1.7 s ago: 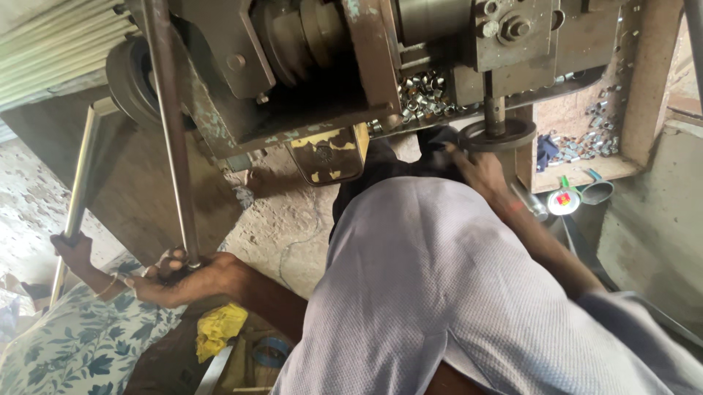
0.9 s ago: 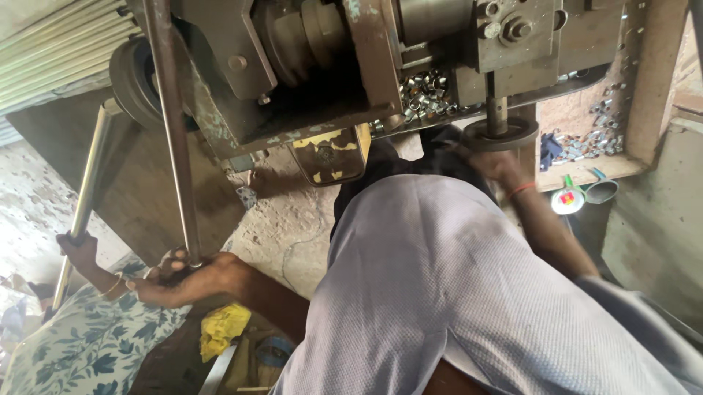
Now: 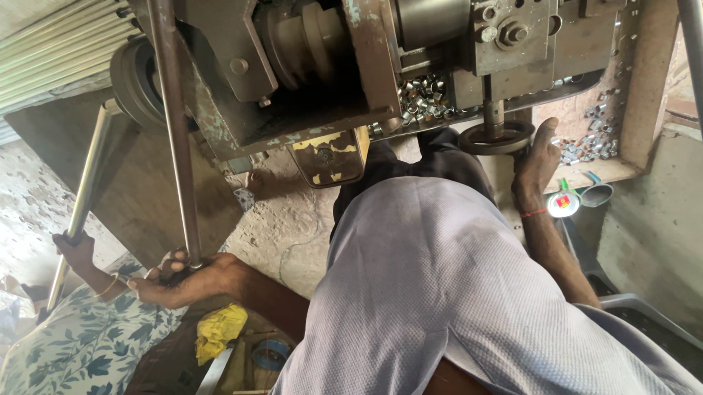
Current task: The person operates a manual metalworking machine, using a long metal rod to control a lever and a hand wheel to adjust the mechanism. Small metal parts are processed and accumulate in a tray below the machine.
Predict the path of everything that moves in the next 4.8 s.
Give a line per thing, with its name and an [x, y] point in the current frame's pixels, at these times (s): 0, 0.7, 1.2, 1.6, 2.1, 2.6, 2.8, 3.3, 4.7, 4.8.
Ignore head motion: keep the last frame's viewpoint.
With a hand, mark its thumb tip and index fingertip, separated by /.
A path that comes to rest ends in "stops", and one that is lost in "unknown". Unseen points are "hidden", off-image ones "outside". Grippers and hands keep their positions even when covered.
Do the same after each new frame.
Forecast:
left hand: [134, 290]/[142, 273] [132, 291]/[146, 274] [152, 290]/[155, 276] [137, 293]/[150, 278] [136, 294]/[149, 277] [135, 291]/[149, 277] [136, 289]/[148, 275] [147, 289]/[157, 278] [134, 292]/[152, 279] [136, 292]/[149, 278]
right hand: [557, 122]/[516, 144] [496, 143]/[491, 147] [491, 143]/[485, 136] [503, 149]/[499, 138] [551, 125]/[510, 139] [553, 126]/[522, 159] [476, 148]/[474, 155] [470, 162]/[470, 156] [559, 122]/[524, 158] [553, 124]/[518, 158]

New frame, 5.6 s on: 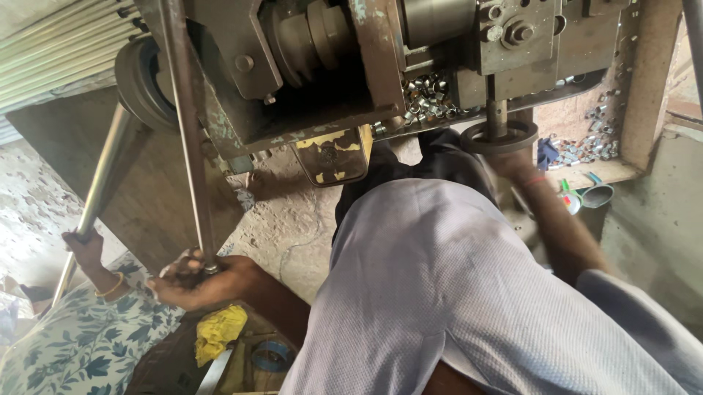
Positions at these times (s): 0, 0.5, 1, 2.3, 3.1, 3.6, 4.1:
left hand: [175, 286]/[155, 285] [140, 289]/[159, 278] [139, 294]/[154, 277] [178, 277]/[153, 284] [134, 289]/[148, 274] [139, 290]/[148, 274] [141, 290]/[147, 272]
right hand: [475, 150]/[474, 144] [514, 155]/[503, 153] [546, 131]/[511, 136] [481, 150]/[476, 143] [479, 156]/[476, 167] [564, 123]/[525, 154] [492, 145]/[489, 146]

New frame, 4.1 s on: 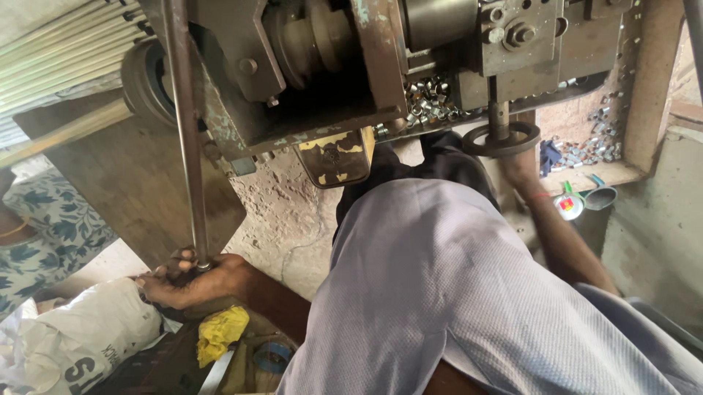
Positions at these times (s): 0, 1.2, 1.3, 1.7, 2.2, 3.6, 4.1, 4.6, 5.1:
right hand: [495, 145]/[492, 146] [484, 156]/[479, 157] [522, 141]/[504, 143] [564, 126]/[529, 160] [496, 144]/[493, 144] [555, 128]/[515, 134] [534, 134]/[511, 157] [502, 160]/[495, 169] [464, 156]/[471, 153]

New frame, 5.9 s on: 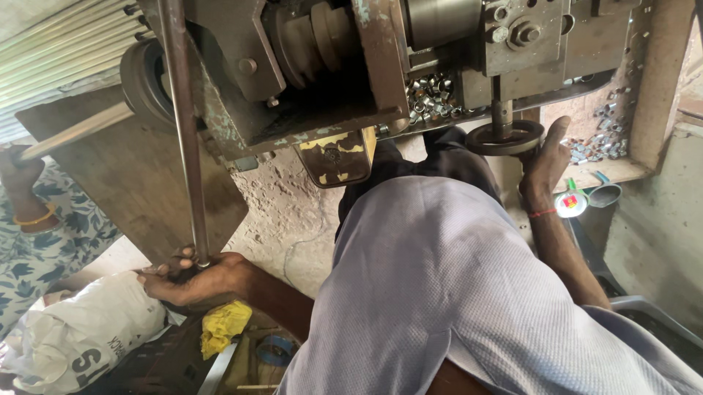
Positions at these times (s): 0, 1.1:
right hand: [568, 121]/[523, 134] [474, 146]/[473, 150]

